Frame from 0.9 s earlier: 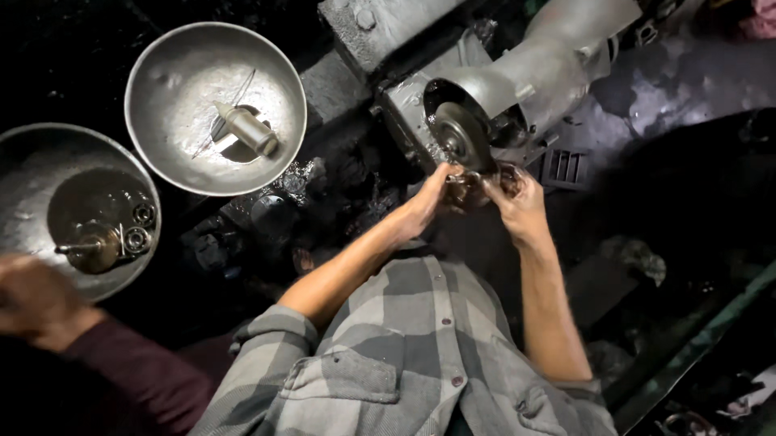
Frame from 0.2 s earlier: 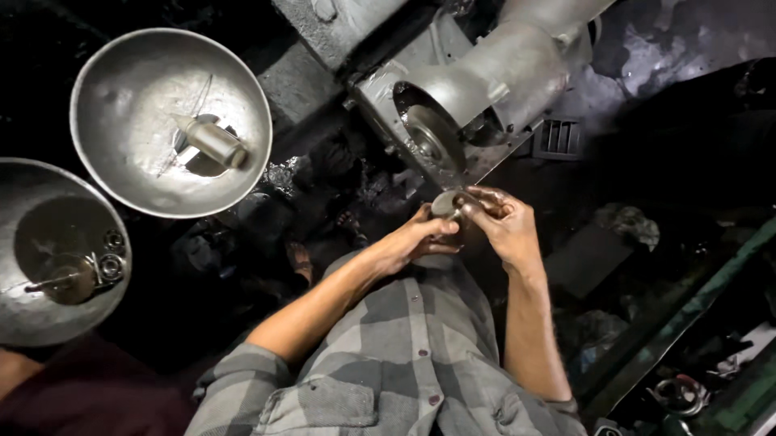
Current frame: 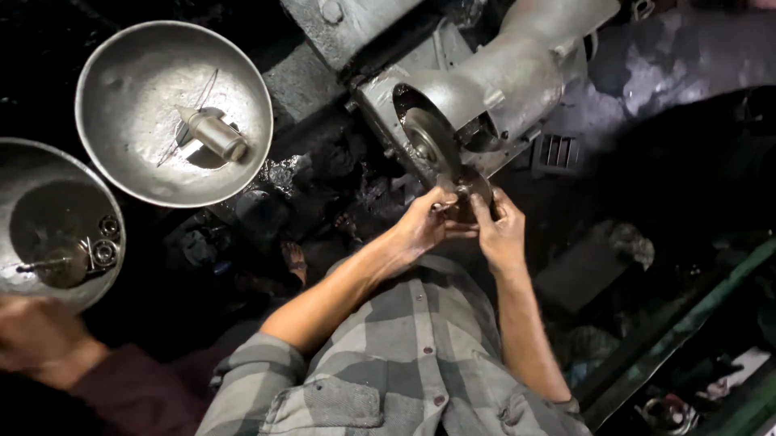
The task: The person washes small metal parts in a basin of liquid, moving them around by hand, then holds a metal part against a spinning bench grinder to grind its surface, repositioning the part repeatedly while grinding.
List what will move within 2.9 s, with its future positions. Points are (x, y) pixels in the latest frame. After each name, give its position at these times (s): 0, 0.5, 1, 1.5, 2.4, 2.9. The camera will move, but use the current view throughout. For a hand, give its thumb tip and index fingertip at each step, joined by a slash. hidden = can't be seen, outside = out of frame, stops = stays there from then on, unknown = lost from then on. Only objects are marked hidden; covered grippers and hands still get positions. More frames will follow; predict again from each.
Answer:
small round metal gear: (468, 201) (445, 190) (461, 185) (436, 189) (430, 175) (433, 178)
left hand: (453, 195)/(475, 205) (433, 183)/(451, 183) (442, 180)/(454, 182) (424, 176)/(441, 175) (420, 150)/(439, 161) (421, 147)/(443, 165)
right hand: (477, 200)/(473, 190) (456, 179)/(450, 175) (469, 185)/(464, 171) (449, 178)/(444, 163) (446, 180)/(448, 148) (452, 184)/(447, 152)

